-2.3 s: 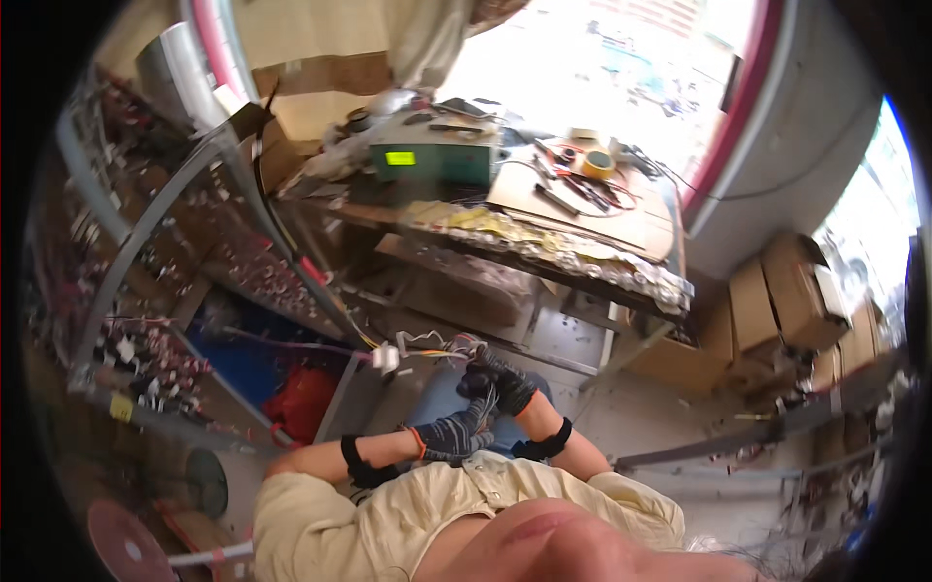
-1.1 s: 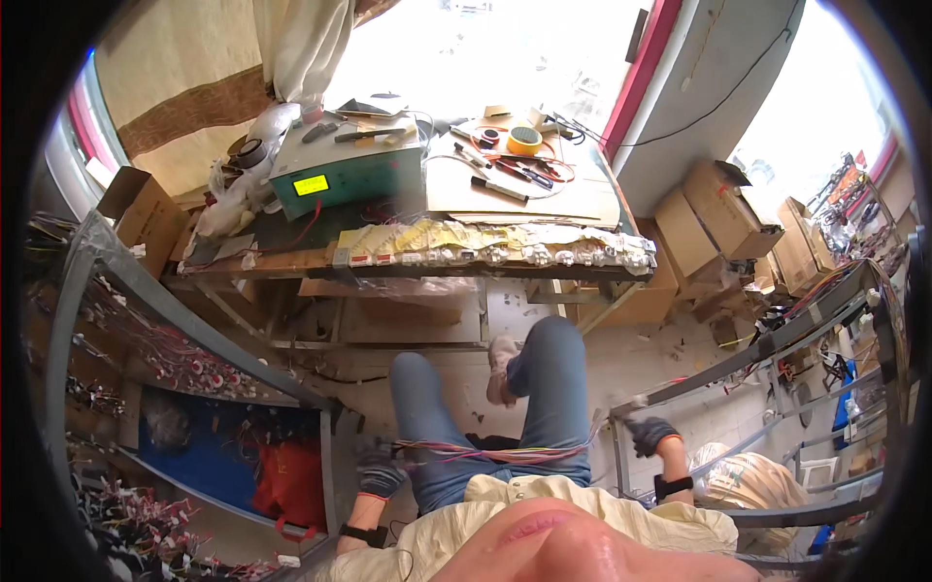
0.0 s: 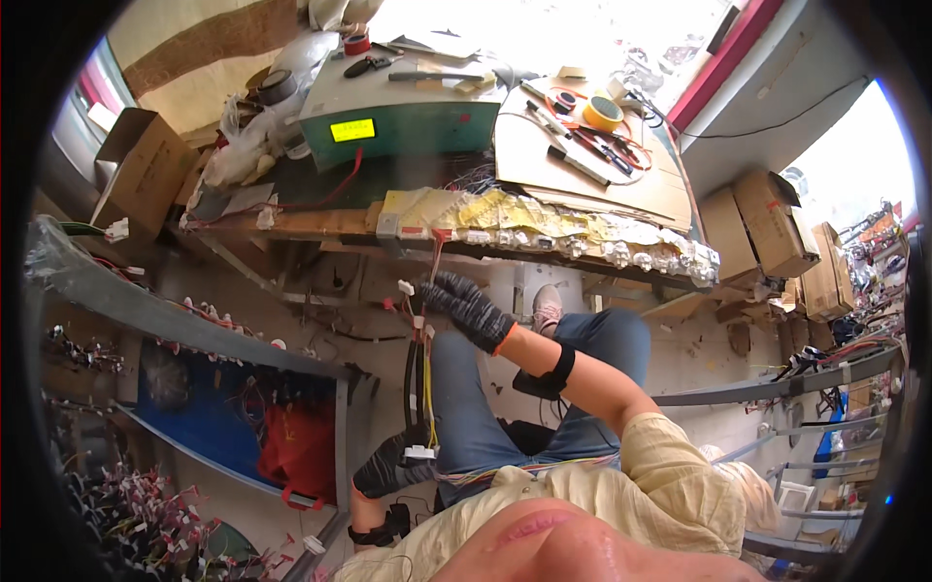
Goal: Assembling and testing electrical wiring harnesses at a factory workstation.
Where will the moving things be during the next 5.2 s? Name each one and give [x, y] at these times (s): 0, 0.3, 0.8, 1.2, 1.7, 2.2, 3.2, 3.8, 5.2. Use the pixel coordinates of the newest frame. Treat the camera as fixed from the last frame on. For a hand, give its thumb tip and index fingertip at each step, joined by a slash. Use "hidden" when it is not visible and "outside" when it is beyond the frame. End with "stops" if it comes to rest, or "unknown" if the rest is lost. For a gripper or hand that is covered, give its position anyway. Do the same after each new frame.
multicolored wiring harness with connectors: [451, 473] [440, 453] [432, 444] [429, 430] [432, 430] [443, 441] [441, 415] [439, 412] [456, 408]
left hand: [419, 441]/[431, 423] [411, 428]/[415, 418] [402, 425]/[396, 416] [392, 405]/[370, 378] [395, 398]/[395, 385] [418, 387]/[426, 382] [430, 364]/[428, 364] [433, 363]/[427, 361] [439, 350]/[436, 348]
right hand: [428, 294]/[414, 285] [430, 255]/[417, 247] [422, 258]/[418, 263] [416, 250]/[411, 257] [420, 248]/[414, 252] [459, 305]/[465, 300] [447, 289]/[450, 281] [450, 257]/[446, 261] [484, 251]/[476, 257]

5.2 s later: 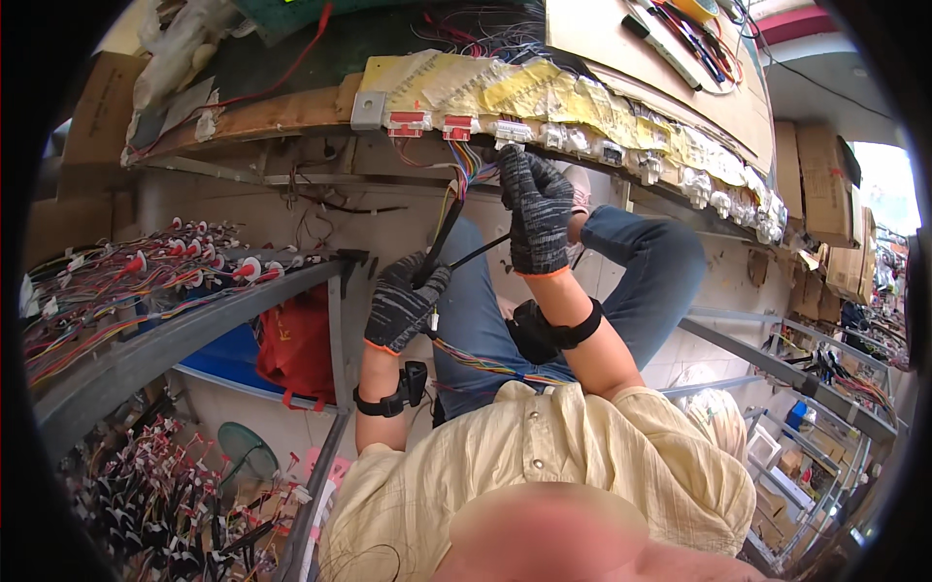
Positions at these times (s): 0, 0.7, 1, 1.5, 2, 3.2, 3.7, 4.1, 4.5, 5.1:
multicolored wiring harness with connectors: [463, 358] [469, 360] [482, 367] [495, 359] [499, 352] [501, 346] [500, 365] [524, 370] [523, 357] [555, 355]
left hand: [444, 273]/[440, 267] [442, 275]/[439, 274] [450, 278]/[451, 276] [505, 272]/[517, 275] [508, 269]/[518, 274] [512, 260]/[522, 268] [510, 270]/[524, 277] [525, 269]/[542, 268] [488, 241]/[493, 218] [436, 327]/[442, 322]
right hand: [512, 155]/[498, 158] [521, 168]/[511, 194] [540, 224]/[524, 224] [539, 174]/[530, 180] [539, 173]/[532, 181] [540, 163]/[534, 165] [571, 248]/[566, 247] [586, 194]/[570, 185] [559, 205]/[562, 176] [603, 163]/[567, 165]

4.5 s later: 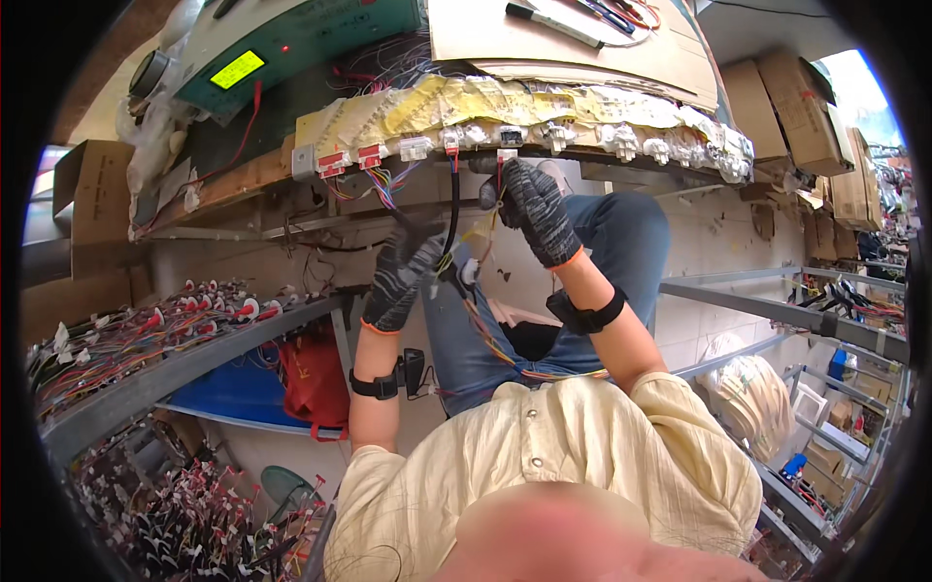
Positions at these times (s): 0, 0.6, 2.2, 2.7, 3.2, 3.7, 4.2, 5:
multicolored wiring harness with connectors: [495, 349] [516, 341] [549, 287] [562, 254] [579, 342] [534, 327] [584, 294] [574, 286]
left hand: [437, 247]/[441, 226] [422, 338]/[428, 333] [509, 325]/[507, 319] [581, 296]/[600, 267] [578, 373]/[576, 341] [586, 301]/[578, 281] [590, 273]/[600, 254] [577, 241]/[586, 211]
right hand: [502, 200]/[496, 171] [518, 147]/[486, 160] [550, 173]/[547, 168] [574, 176]/[582, 166] [669, 316]/[647, 301] [590, 328]/[593, 319] [655, 277]/[663, 266] [643, 195]/[650, 187]

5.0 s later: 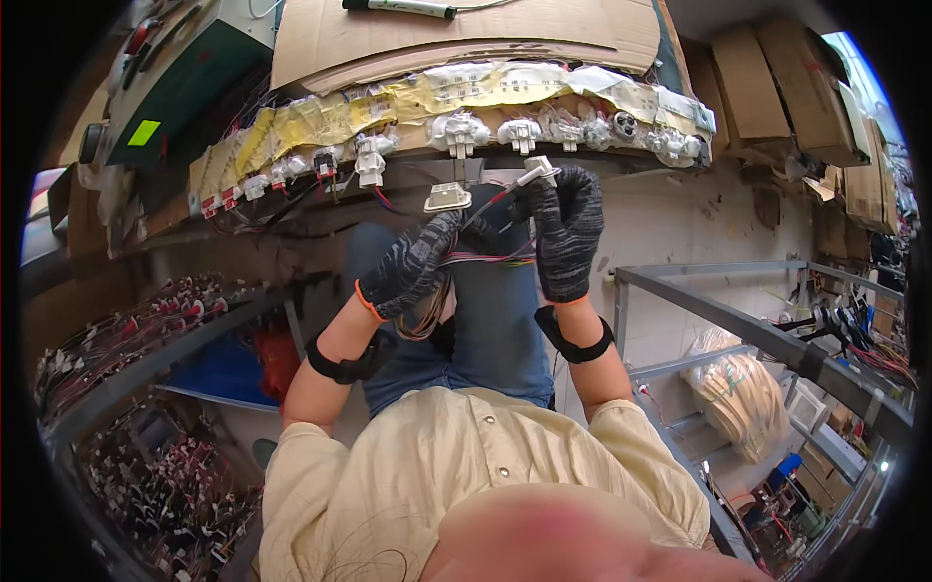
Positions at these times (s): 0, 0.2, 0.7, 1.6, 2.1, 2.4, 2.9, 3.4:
multicolored wiring harness with connectors: [430, 306] [423, 302] [433, 296] [406, 294] [379, 296] [386, 262] [412, 272] [405, 233]
left hand: [441, 252]/[454, 216] [447, 234]/[469, 197] [452, 198]/[471, 183] [459, 159]/[480, 184] [468, 184]/[484, 203] [523, 309]/[536, 243] [536, 287]/[548, 250] [563, 258]/[554, 235]
right hand: [530, 190]/[541, 179] [529, 185]/[526, 177] [528, 185]/[512, 186] outside [548, 206]/[522, 194] [549, 282]/[538, 273] [566, 296]/[595, 267] [568, 176]/[575, 158]

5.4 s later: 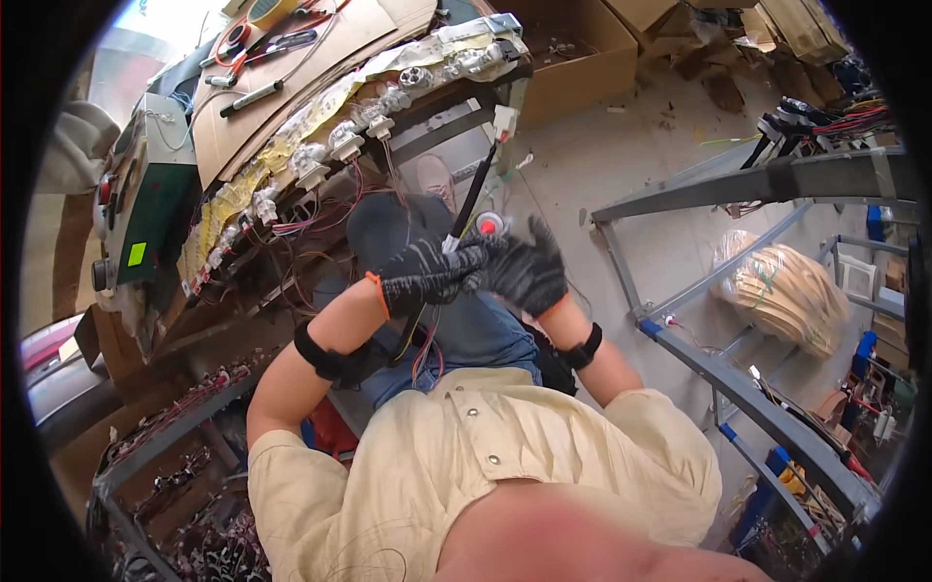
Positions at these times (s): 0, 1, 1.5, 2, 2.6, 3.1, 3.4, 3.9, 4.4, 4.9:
multicolored wiring harness with connectors: [342, 269] [359, 235] [354, 225] [348, 226] [343, 228] [342, 229] [339, 232] [339, 233] [340, 235] [338, 216]
left hand: [481, 249]/[496, 245] [460, 244]/[471, 228] [430, 228]/[440, 227] [429, 226]/[437, 222] [447, 221]/[455, 212] [451, 217]/[457, 206] [458, 207]/[465, 200] [469, 188]/[458, 176] [439, 202]/[432, 186] [442, 204]/[447, 196]
right hand: [520, 230]/[475, 223] [539, 104]/[526, 90] [528, 69]/[516, 85] [532, 68]/[521, 74] [501, 88]/[487, 99] [495, 92]/[486, 100] [491, 84]/[481, 94] [472, 93]/[465, 95] [466, 90]/[462, 95] [492, 153]/[499, 133]

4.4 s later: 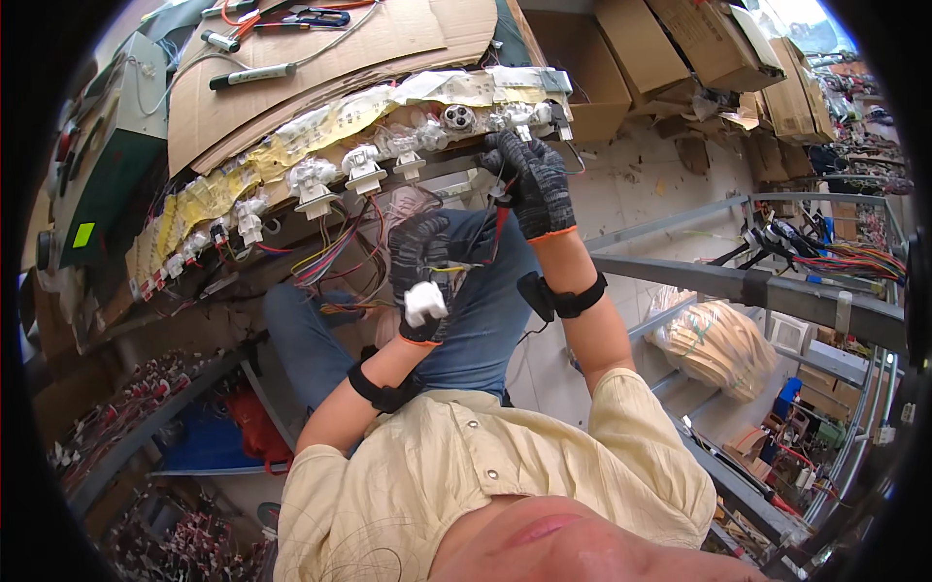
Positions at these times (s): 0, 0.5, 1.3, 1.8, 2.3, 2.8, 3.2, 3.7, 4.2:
multicolored wiring harness with connectors: [331, 262] [343, 248] [331, 259] [321, 259] [326, 256] [336, 255] [361, 249] [341, 272] [340, 277]
left hand: [443, 246]/[439, 228] [447, 250]/[451, 241] [464, 267]/[466, 245] [470, 251]/[470, 221] [474, 247]/[481, 216] [489, 246]/[495, 216] [411, 289]/[403, 254] [244, 252]/[234, 247] [243, 248]/[235, 249]
right hand: [503, 138]/[494, 139] [527, 224]/[539, 205] [452, 200]/[439, 174] [470, 154]/[459, 165] [502, 142]/[503, 122] [500, 137]/[490, 95] [473, 120]/[490, 97] [485, 104]/[502, 83] [500, 104]/[507, 81]

